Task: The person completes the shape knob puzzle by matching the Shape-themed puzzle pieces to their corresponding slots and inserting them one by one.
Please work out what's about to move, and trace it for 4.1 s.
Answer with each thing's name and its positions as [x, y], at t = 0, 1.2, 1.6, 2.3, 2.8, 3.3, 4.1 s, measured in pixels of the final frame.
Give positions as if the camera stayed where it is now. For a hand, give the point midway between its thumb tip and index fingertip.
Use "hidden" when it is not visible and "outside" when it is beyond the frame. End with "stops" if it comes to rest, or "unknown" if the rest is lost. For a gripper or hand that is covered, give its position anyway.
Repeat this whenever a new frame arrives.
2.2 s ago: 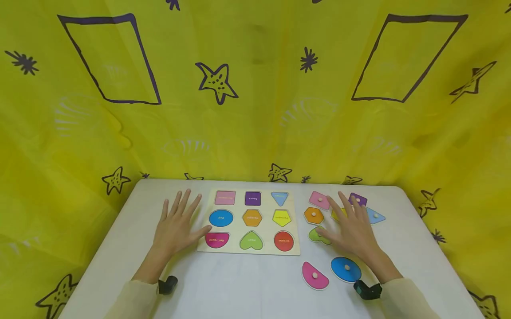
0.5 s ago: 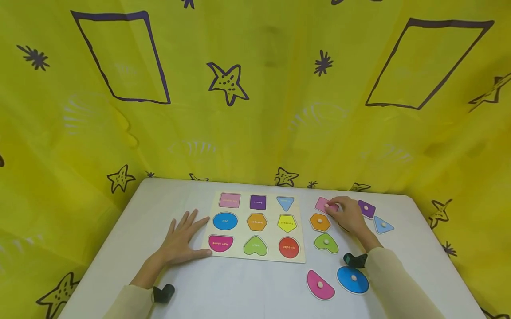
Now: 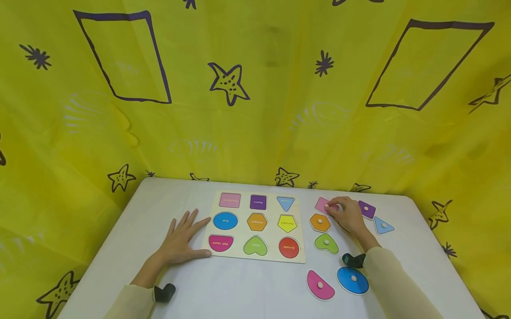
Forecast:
pink rectangle puzzle piece: [326, 206] [314, 197] [303, 194] [275, 192] [249, 195] [232, 199] [229, 200]
right hand: [331, 207] [318, 198] [307, 195] [279, 194] [253, 196] [237, 200] [232, 201]

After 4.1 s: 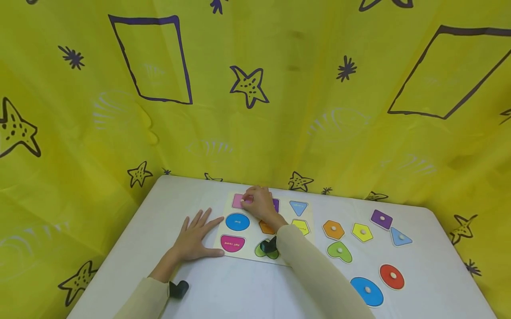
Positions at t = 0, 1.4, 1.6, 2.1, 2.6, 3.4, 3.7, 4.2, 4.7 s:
right hand: [245, 202] [266, 196] [281, 194] [336, 190] [377, 202] [388, 216] stops

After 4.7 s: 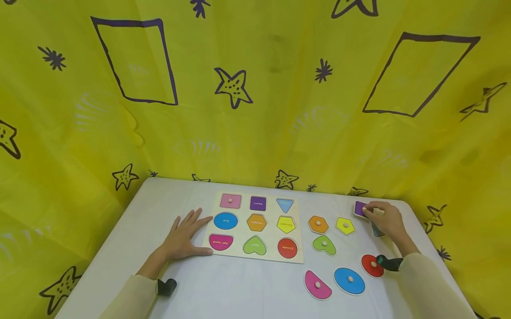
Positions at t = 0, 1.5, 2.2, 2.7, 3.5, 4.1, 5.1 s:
purple square puzzle piece: [363, 209] [315, 192] [285, 195] [269, 197] [258, 203] stops
right hand: [369, 210] [320, 194] [289, 196] [273, 198] [262, 202] [261, 203] [273, 203]

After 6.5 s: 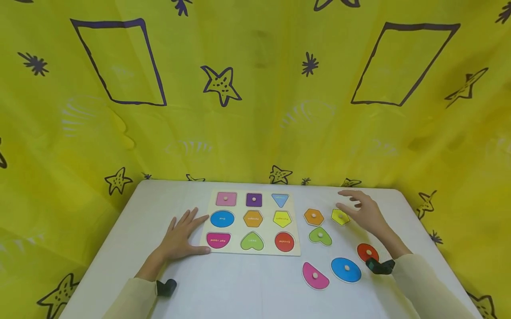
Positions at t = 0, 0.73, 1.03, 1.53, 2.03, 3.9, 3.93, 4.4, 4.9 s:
light blue triangle puzzle piece: [372, 218] [372, 218] [373, 217] [373, 218] [372, 217] [310, 188] [309, 188] [291, 190] [280, 196]
right hand: [343, 200] [378, 213] [378, 217] [379, 219] [380, 219] [318, 189] [316, 189] [298, 189] [288, 195]

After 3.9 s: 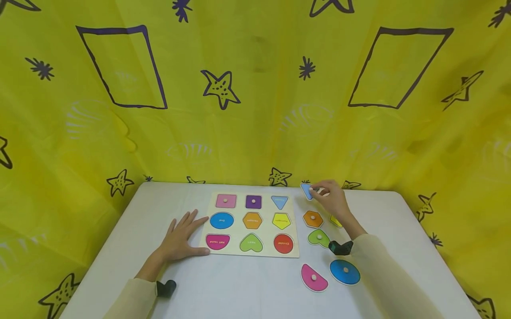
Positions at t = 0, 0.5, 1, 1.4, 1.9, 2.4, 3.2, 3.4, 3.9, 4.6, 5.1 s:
light blue triangle puzzle piece: [307, 190] [290, 192] [280, 197] stops
right hand: [315, 190] [297, 191] [287, 197] [285, 199] [284, 201] [285, 202] [292, 203] [301, 206] [327, 218] [345, 255] [346, 268]

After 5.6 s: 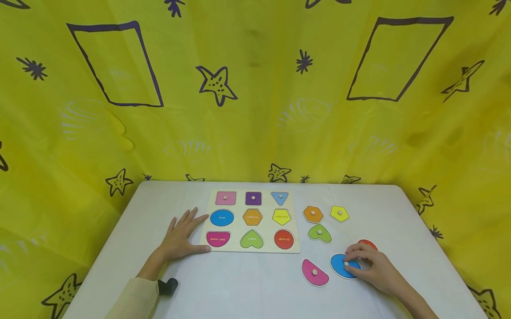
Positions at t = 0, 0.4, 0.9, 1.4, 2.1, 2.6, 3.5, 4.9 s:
blue oval puzzle piece: [346, 266] [345, 266] [343, 255] [322, 231] [300, 215] [284, 207] [245, 201] [222, 217]
right hand: [348, 267] [349, 266] [347, 255] [326, 232] [304, 216] [287, 207] [247, 201] [225, 217]

